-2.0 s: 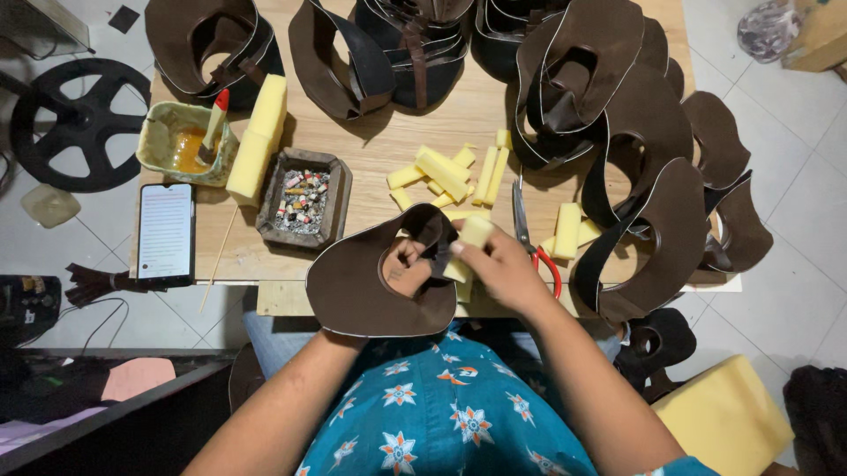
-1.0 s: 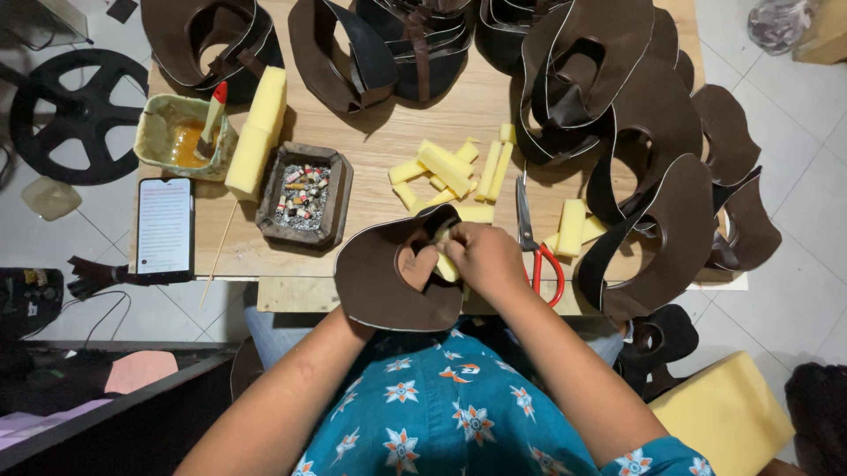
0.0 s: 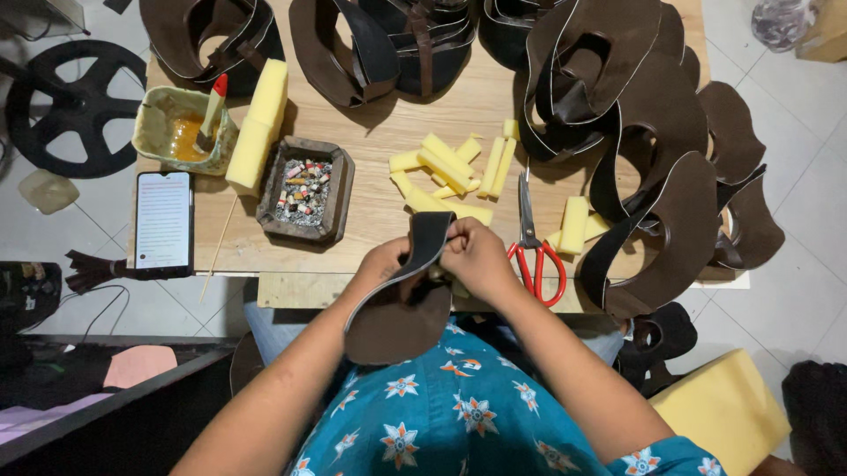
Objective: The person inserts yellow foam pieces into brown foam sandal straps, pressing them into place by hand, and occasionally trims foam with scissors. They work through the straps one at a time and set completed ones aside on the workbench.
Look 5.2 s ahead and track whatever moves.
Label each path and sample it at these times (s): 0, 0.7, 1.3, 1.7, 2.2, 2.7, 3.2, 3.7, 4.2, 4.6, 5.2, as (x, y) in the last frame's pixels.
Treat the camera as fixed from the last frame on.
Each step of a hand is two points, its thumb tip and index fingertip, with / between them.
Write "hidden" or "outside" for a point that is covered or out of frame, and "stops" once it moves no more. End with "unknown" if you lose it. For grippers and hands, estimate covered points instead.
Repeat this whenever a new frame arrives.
brown and black sandal strap: (404, 297) (412, 290) (390, 260) (405, 264) (396, 289) (374, 255) (365, 308) (380, 306) (364, 249) (391, 271) (381, 282)
yellow foam strip: (435, 271) (432, 261) (430, 252) (435, 257) (441, 263) hidden hidden hidden hidden hidden hidden
left hand: (439, 266)/(438, 263) (424, 257)/(416, 263) (431, 273)/(429, 233) (436, 244)/(431, 239) (427, 241)/(425, 226) (427, 243)/(445, 234) (419, 271)/(426, 252) (426, 258)/(436, 240) (433, 269)/(439, 260) (428, 276)/(435, 244) (438, 277)/(446, 256)
right hand: (438, 254)/(442, 236) (438, 263)/(443, 250) (433, 228)/(437, 209) (430, 219)/(440, 201) (438, 228)/(450, 208) (441, 243)/(444, 217) (462, 235)/(459, 228) (440, 264)/(453, 262) (435, 274)/(428, 267) (435, 257)/(455, 254) (437, 254)/(439, 257)

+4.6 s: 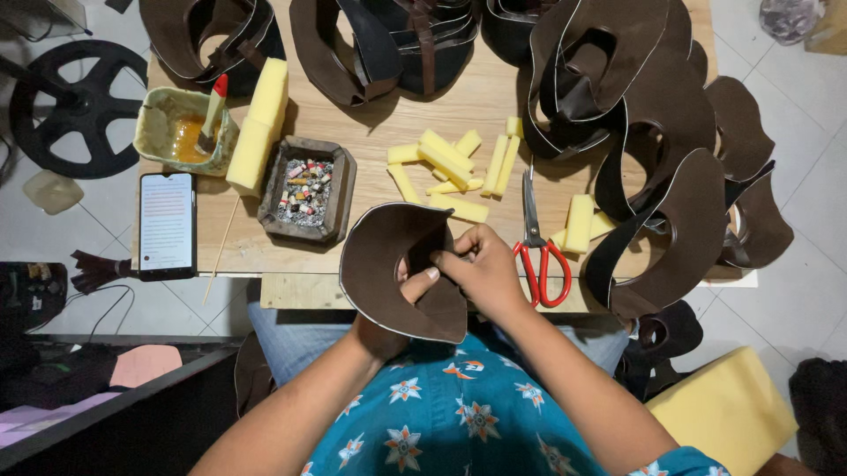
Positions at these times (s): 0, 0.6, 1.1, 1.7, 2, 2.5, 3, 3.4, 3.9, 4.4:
brown and black sandal strap: (394, 271) (384, 282) (403, 332) (417, 330) (416, 330) (420, 323) (387, 346) (368, 349) stops
red-handled scissors: (535, 239) (535, 239) (535, 239) (535, 239) (535, 239) (535, 239) (535, 239) (535, 239) (508, 238) (513, 240)
left hand: (431, 276)/(439, 244) (441, 277)/(450, 255) (417, 249)/(409, 236) (411, 257)/(404, 246) (411, 252)/(405, 244) (405, 238)/(404, 232) (380, 244)/(383, 235) (373, 240)/(383, 226) (390, 240)/(389, 221) (401, 243)/(403, 220)
right hand: (438, 257)/(458, 253) (440, 253)/(443, 256) (438, 265)/(453, 261) (433, 281)/(445, 262) (421, 287)/(422, 273) (430, 275)/(441, 264) (418, 303)/(414, 272) (522, 209)/(527, 192) (503, 214)/(524, 198) (510, 173)/(526, 157)

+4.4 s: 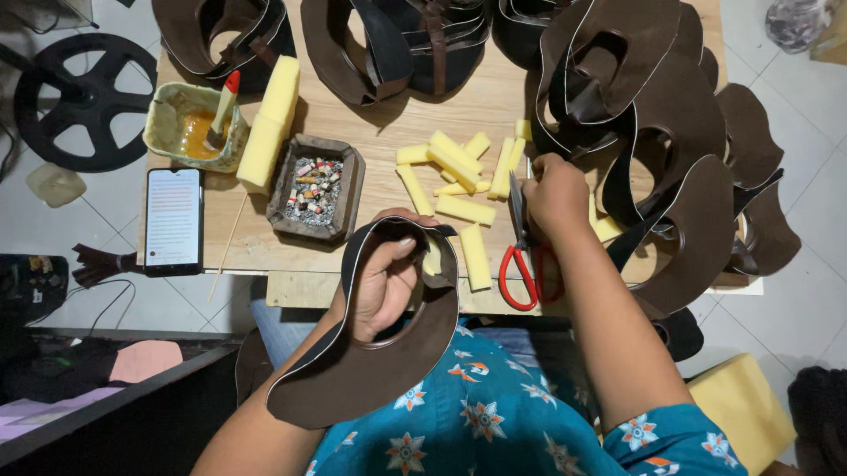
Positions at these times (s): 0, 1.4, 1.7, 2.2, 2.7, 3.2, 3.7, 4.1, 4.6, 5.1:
brown and black sandal strap: (376, 346) (367, 338) (368, 337) (366, 338) (361, 342) (363, 343) (356, 346) (343, 342) (319, 287) (327, 282)
yellow foam strip: (431, 257) (417, 248) (418, 245) (419, 243) (415, 252) (418, 253) (414, 261) (417, 262) (425, 288) (424, 297)
thin metal rod tool: (529, 168) (456, 303) (451, 302) (451, 309) (465, 329) (467, 326) (477, 330) (469, 315) (476, 310) (474, 302)
left hand: (410, 244)/(412, 220) (396, 232)/(398, 210) (392, 229)/(392, 211) (390, 238)/(387, 214) (384, 247)/(384, 221) (389, 242)/(389, 224) (390, 235)/(417, 222) (399, 238)/(424, 227) (423, 266)/(442, 244) (427, 277)/(449, 264)
right hand: (518, 176)/(535, 160) (481, 293)/(486, 280) (469, 302)/(471, 287) (467, 321)/(469, 302) (470, 333)/(479, 316) (471, 327)/(480, 312) (483, 325)/(491, 312) (473, 317)/(478, 303) (476, 306)/(479, 292) (473, 300)/(469, 284)

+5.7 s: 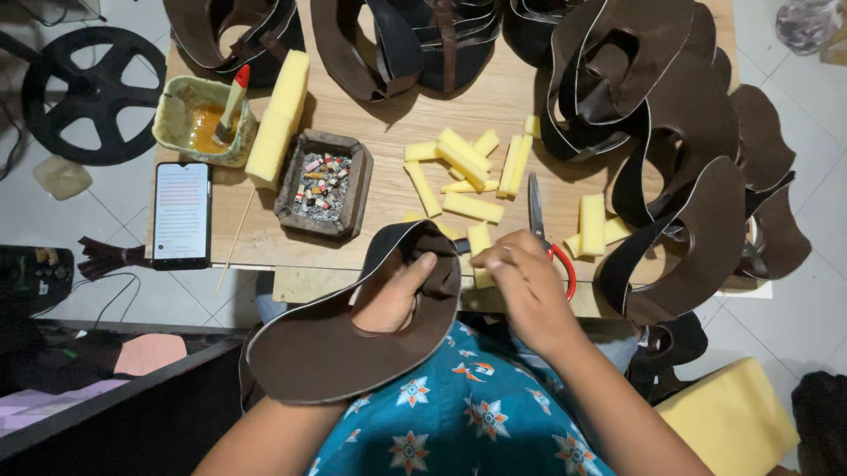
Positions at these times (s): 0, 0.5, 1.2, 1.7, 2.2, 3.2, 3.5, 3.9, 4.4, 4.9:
brown and black sandal strap: (357, 331) (335, 313) (339, 326) (392, 317) (388, 268) (389, 329) (427, 338) (413, 325) (340, 340) (344, 337)
thin metal rod tool: (501, 284) (505, 277) (523, 272) (483, 246) (486, 247) (503, 237) (505, 251) (510, 275) (518, 316) (489, 308)
left hand: (435, 256)/(452, 246) (420, 259)/(432, 243) (435, 278)/(445, 263) (447, 304)/(451, 269) (448, 288)/(460, 270) (441, 301)/(426, 256) (435, 269)/(421, 248) (413, 254)/(408, 247) (410, 247)/(422, 255) (415, 241)/(433, 242)
right hand: (493, 261)/(476, 263) (506, 278)/(500, 274) (528, 264)/(508, 271) (455, 274)/(460, 265) (455, 273)/(450, 269) (468, 248)/(476, 249) (447, 284)/(466, 275) (450, 283)/(454, 266) (518, 317)/(514, 311) (478, 317)/(478, 306)

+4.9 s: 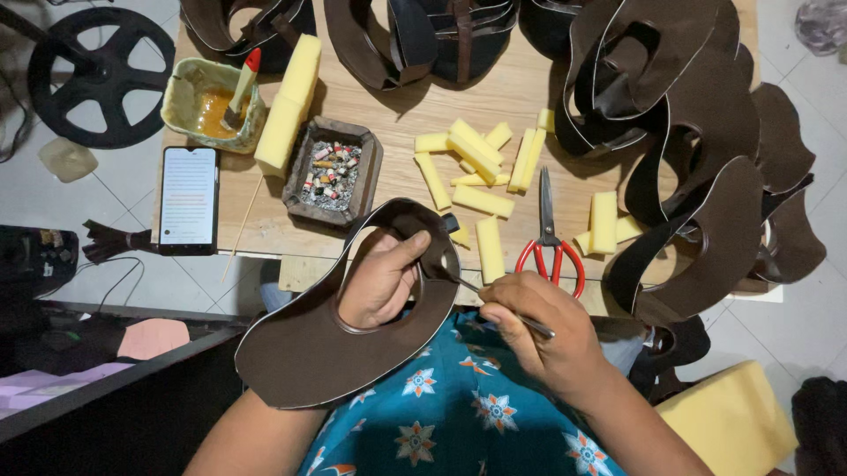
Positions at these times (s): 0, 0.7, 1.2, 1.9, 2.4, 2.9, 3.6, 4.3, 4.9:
brown and black sandal strap: (349, 328) (366, 325) (443, 325) (430, 332) (427, 330) (433, 328) (450, 315) (388, 318) (429, 323)
thin metal rod tool: (498, 304) (519, 282) (489, 245) (476, 256) hidden hidden hidden (532, 263) (489, 286)
left hand: (423, 233)/(441, 235) (433, 245)/(456, 253) (437, 248)/(433, 238) (447, 258)/(441, 244) (435, 252)/(439, 244) (443, 252)/(440, 247) (443, 262)/(443, 234) (451, 298)/(447, 251) (444, 259)/(441, 242)
right hand: (486, 312)/(487, 301) (514, 281)/(499, 291) (456, 278)/(468, 257) (456, 272)/(458, 272) (455, 270)/(455, 260) (461, 261)/(455, 268) (462, 270)/(453, 267) (523, 259)/(509, 260) (465, 280)/(475, 269)

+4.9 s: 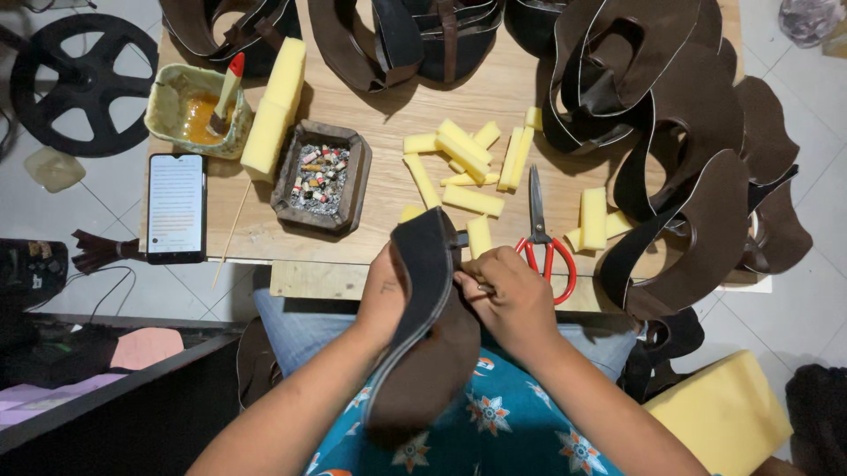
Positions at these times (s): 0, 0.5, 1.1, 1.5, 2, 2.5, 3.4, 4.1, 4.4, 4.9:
brown and black sandal strap: (423, 324) (403, 315) (388, 308) (404, 311) (416, 312) (413, 315) (361, 323) (355, 334) (368, 333) (410, 319)
thin metal rod tool: (482, 286) (483, 263) (470, 268) (491, 266) (524, 262) (510, 268) (509, 275) (518, 295) (512, 295) (517, 262)
left hand: (436, 260)/(433, 243) (436, 252)/(422, 228) (452, 264)/(449, 269) (447, 269)/(447, 273) (443, 268)/(446, 279) (440, 278)/(437, 275) (426, 259)/(440, 250) (422, 251)/(434, 245) (418, 254)/(427, 258) (413, 248)/(416, 233)
right hand: (458, 280)/(467, 269) (464, 281)/(474, 254) (457, 283)/(455, 265) (460, 267)/(464, 268) (519, 246)/(509, 244) (524, 257)/(513, 269) (523, 268)/(510, 273) (517, 292)/(507, 294) (510, 288)/(499, 296) (525, 250)/(508, 250)

